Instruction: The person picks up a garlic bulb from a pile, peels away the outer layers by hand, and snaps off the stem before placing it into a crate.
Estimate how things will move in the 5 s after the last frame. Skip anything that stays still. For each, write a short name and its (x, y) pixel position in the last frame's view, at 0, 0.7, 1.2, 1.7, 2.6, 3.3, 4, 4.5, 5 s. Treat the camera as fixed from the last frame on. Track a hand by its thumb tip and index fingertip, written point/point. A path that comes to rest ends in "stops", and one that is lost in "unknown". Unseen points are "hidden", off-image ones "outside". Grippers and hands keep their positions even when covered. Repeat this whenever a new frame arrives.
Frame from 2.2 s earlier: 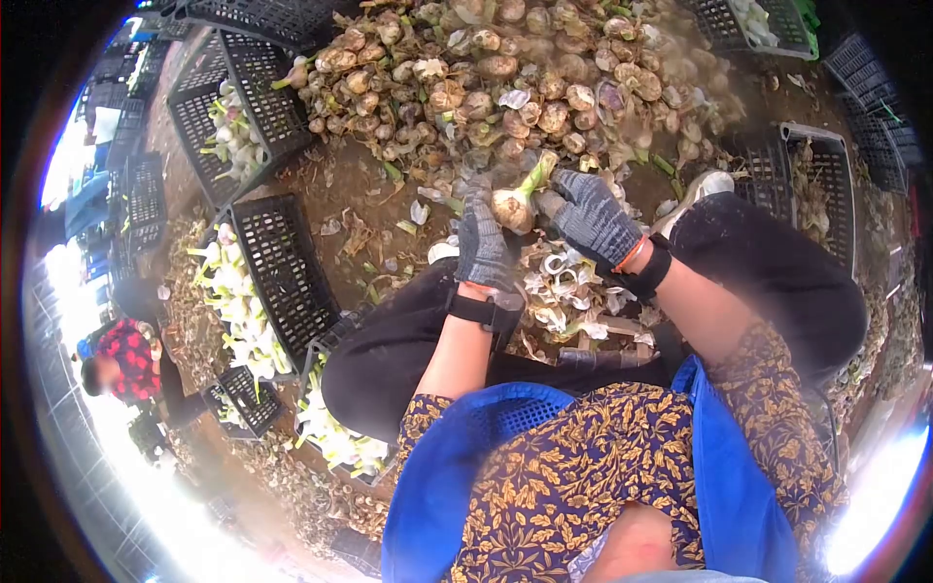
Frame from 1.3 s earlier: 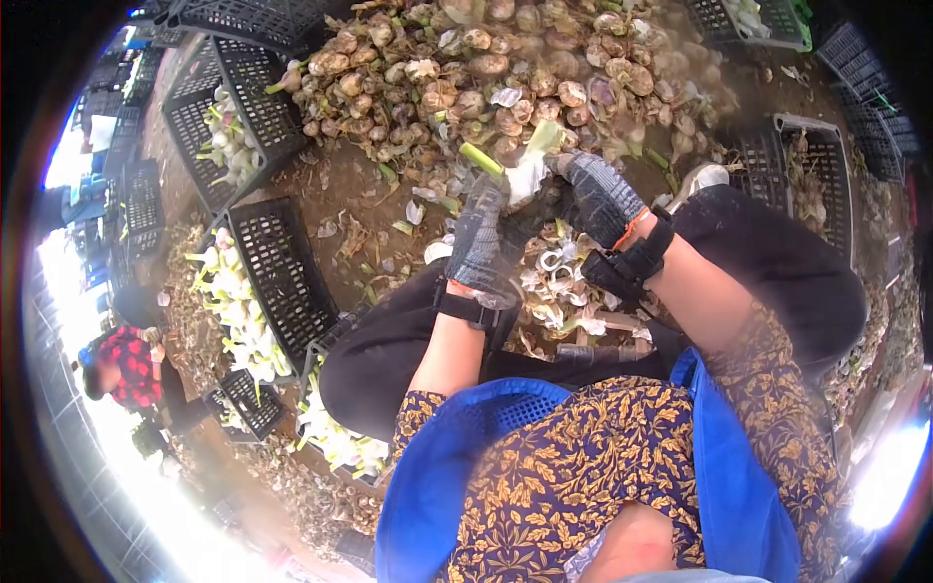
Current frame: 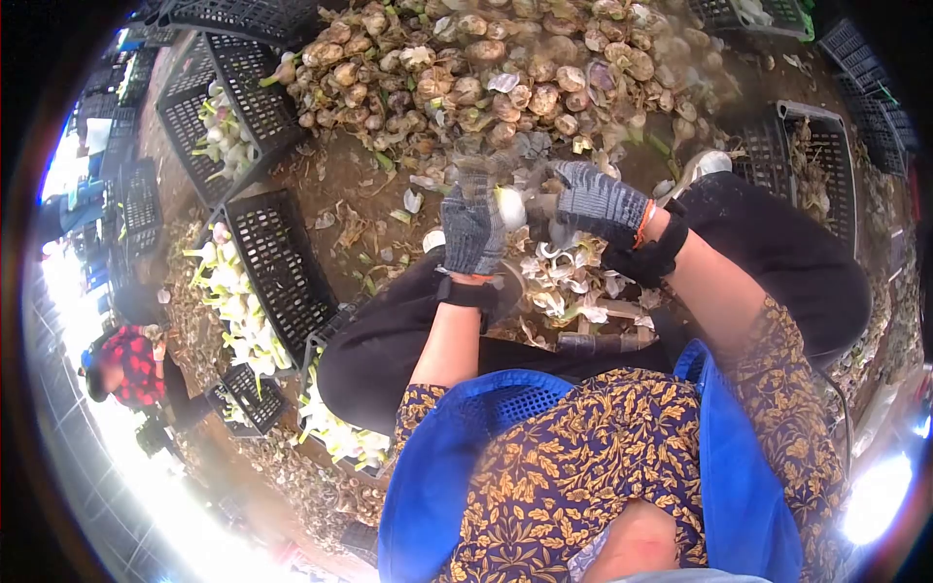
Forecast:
garlic bulb with green stem: (509, 207) (511, 189) (491, 196) (505, 202) (502, 210) (481, 209) (528, 217) outside hidden
small peeling knife: (539, 204) (552, 181) (534, 187) (539, 199) (540, 208) (538, 256) hidden hidden hidden
left hand: (495, 184)/(492, 173) (492, 161)/(489, 157) (459, 173)/(455, 159) (495, 174)/(482, 158) (479, 179)/(475, 163) (415, 176)/(480, 184) (490, 178)/(492, 168) (469, 177)/(475, 162) (493, 166)/(493, 156)
right hand: (538, 212)/(520, 202) (551, 175)/(552, 151) (532, 200)/(526, 183) (528, 200)/(528, 200) (526, 205)/(523, 207) (544, 266)/(550, 258) (538, 159)/(501, 189) outside (608, 6)/outside

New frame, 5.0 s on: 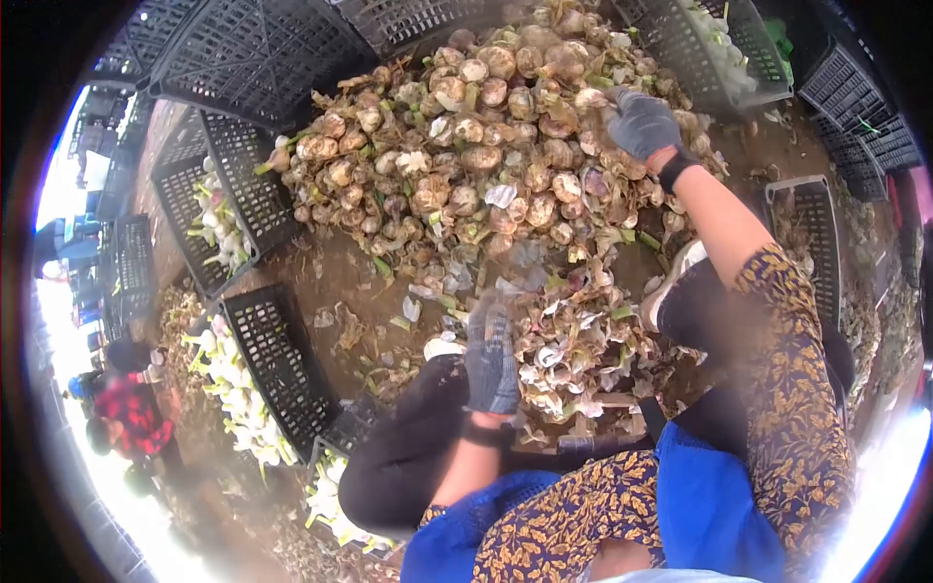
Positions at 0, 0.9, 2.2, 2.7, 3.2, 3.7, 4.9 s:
garlic bulb with dry yellowish stem: (609, 111) (501, 310) (520, 324) (532, 325) (537, 331) (534, 333) (485, 323)
small peeling knife: hidden (525, 329) (550, 330) (557, 318) hidden hidden hidden
left hand: (499, 312)/(497, 295) (489, 323)/(477, 302) (507, 316)/(502, 295) (511, 310)/(515, 306) (519, 321)/(529, 303) (522, 329)/(541, 317) (455, 311)/(481, 305)
right hand: (607, 114)/(612, 102) (514, 331)/(518, 321) (546, 330)/(552, 317) (548, 318)/(550, 299) (575, 306)/(557, 314) (570, 314)/(557, 317) (595, 353)/(570, 335)

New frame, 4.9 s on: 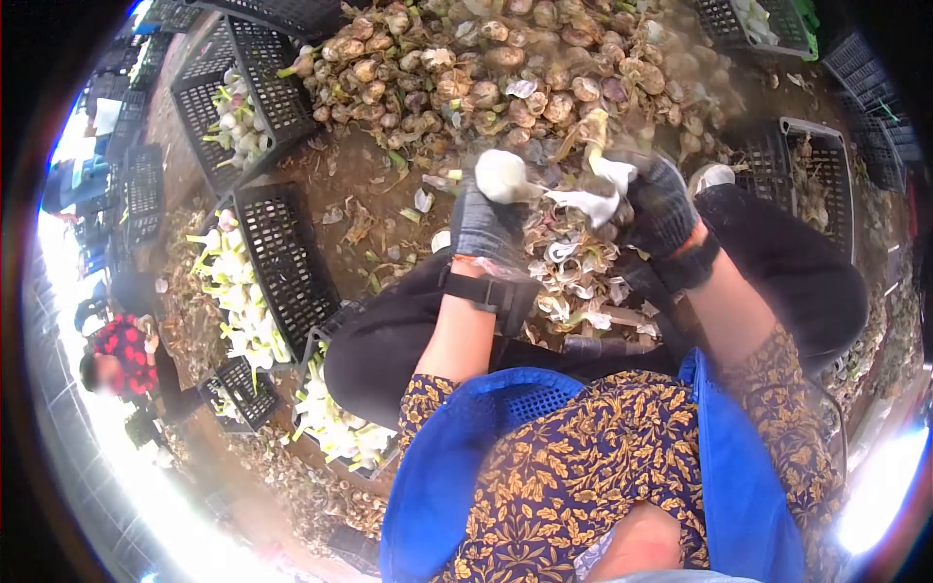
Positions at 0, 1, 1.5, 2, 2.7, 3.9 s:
garlic bulb with dry yellowish stem: (500, 176) (555, 178) hidden hidden hidden hidden
small garlic bulb: hidden hidden hidden (580, 81) (510, 171) (533, 172)
small peeling knife: hidden hidden hidden hidden (537, 172) (562, 169)
left hand: (471, 161)/(498, 157) (527, 167)/(514, 153) (511, 179)/(505, 158) (527, 166)/(515, 147) (502, 170)/(491, 155) (514, 159)/(535, 169)
right hand: (614, 184)/(588, 166) (552, 143)/(536, 153) (574, 16)/(579, 9) (575, 80)/(573, 65) (531, 163)/(525, 161) (557, 164)/(557, 152)

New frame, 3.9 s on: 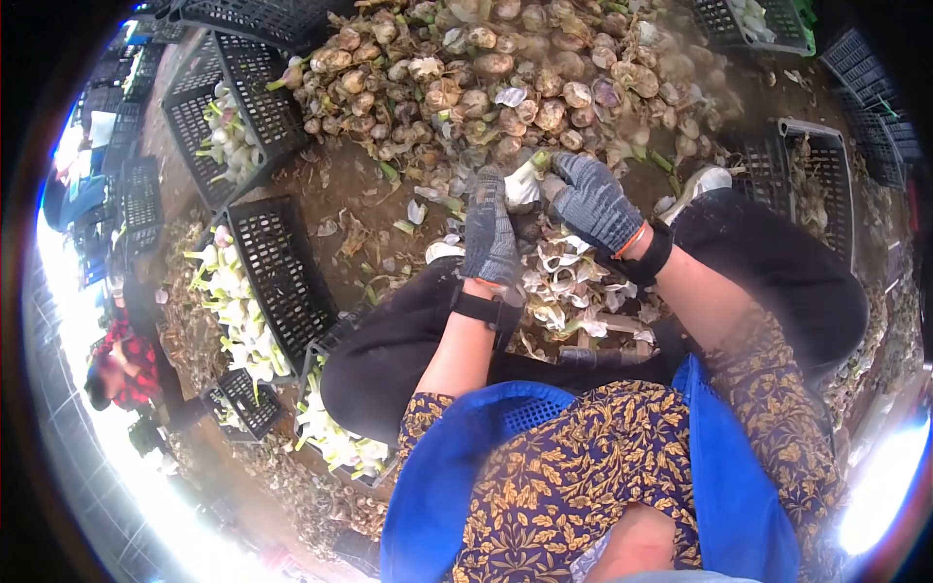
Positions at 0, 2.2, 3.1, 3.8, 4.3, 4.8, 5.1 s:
small garlic bulb: (520, 189) (472, 190) (652, 101) hidden hidden hidden hidden
garlic bulb with pale green stem: hidden hidden hidden (630, 64) (508, 183) (510, 190) (513, 191)
left hand: (500, 177)/(523, 185) (450, 179)/(467, 174) (532, 198)/(521, 181) (547, 182)/(543, 169) (494, 191)/(480, 170) (499, 192)/(487, 166) (500, 192)/(489, 170)
right hand: (544, 182)/(545, 167) (623, 173)/(582, 170) (673, 79)/(648, 79) (615, 65)/(640, 61) (542, 190)/(545, 184) (529, 187)/(528, 175) (540, 193)/(534, 176)

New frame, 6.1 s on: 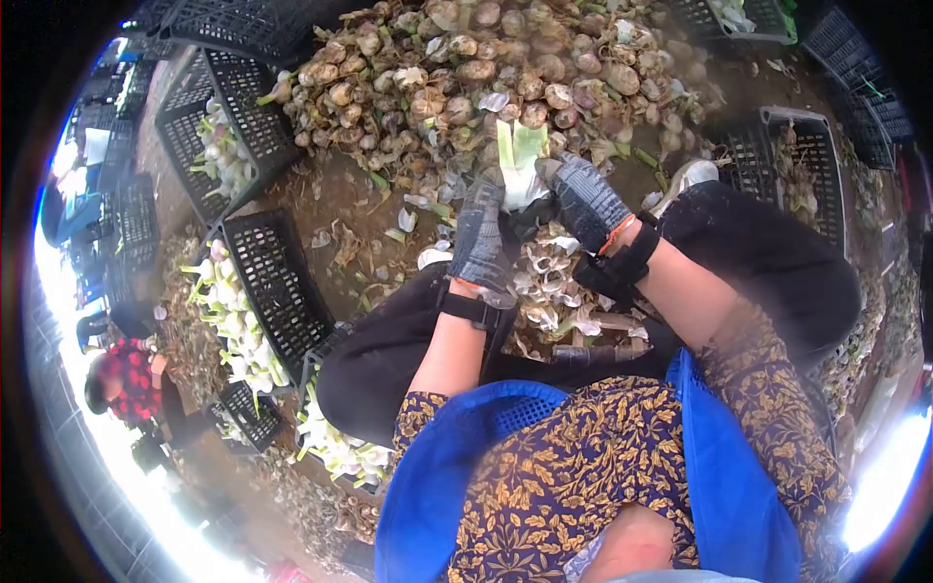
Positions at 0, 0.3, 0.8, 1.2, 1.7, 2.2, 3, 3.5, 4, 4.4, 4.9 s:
garlic bulb with pale green stem: (518, 194) (523, 195) (499, 202) (464, 197) (492, 205) (490, 205) (476, 209) (734, 10) hidden hidden hidden
purple garlic bulb: (586, 98) (586, 98) (586, 98) (586, 98) (586, 98) (586, 98) (586, 98) (586, 98) (587, 94) (511, 190) (498, 187)
small peeling knife: hidden hidden hidden hidden (517, 209) (516, 221) (545, 215) (548, 193) (552, 168) (555, 143) (529, 181)
left hand: (495, 174)/(510, 170) (511, 181)/(512, 171) (476, 175)/(502, 173) (426, 182)/(452, 174) (475, 193)/(467, 171) (467, 180)/(462, 175) (434, 187)/(459, 182) (518, 192)/(509, 170) (511, 186)/(506, 170) (477, 177)/(495, 168) (492, 187)/(482, 169)
right hand: (540, 174)/(539, 171) (543, 174)/(537, 173) (533, 178)/(523, 184) (582, 147)/(563, 131) (501, 201)/(511, 209) (507, 217)/(509, 215) (542, 203)/(548, 193) (754, 1)/outside (584, 92)/(596, 80) (537, 151)/(526, 151) (517, 180)/(519, 183)

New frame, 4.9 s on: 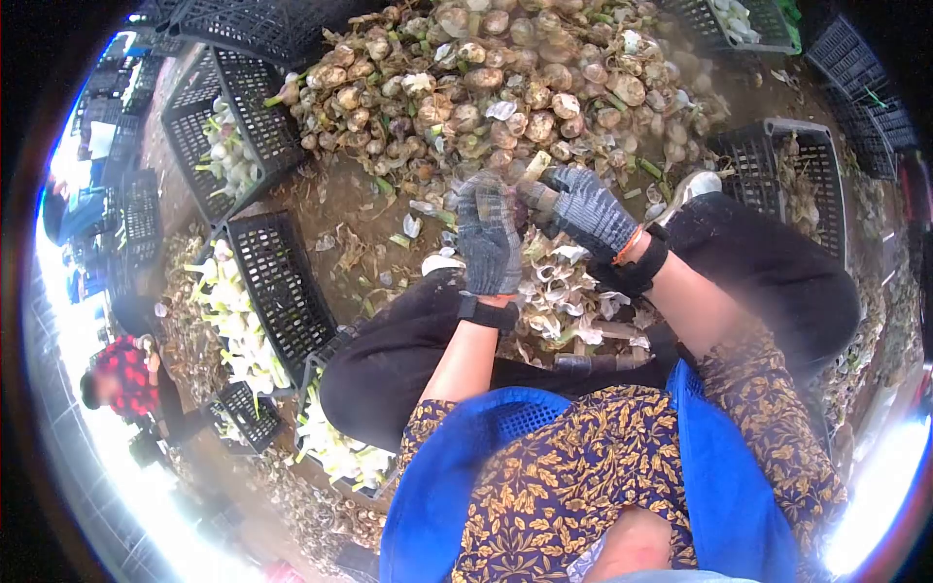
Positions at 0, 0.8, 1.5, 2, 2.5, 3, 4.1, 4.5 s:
purple garlic bulb: (504, 197) (515, 199) (522, 204) (520, 204) (491, 213) (509, 224) (517, 207) (463, 204)
small peeling knife: (536, 192) (551, 188) hidden hidden (561, 205) (535, 225) (551, 210) (565, 226)
left hand: (499, 197)/(489, 178) (511, 190)/(501, 175) (524, 189)/(530, 186) (500, 179)/(514, 181) (465, 194)/(472, 186) (505, 211)/(498, 184) (488, 184)/(491, 181) (434, 188)/(456, 182)
right hand: (525, 191)/(526, 194) (544, 181)/(546, 177) (549, 181)/(555, 181) (565, 181)/(555, 189) (552, 217)/(552, 194) (528, 221)/(533, 220) (548, 206)/(556, 200) (570, 228)/(567, 207)

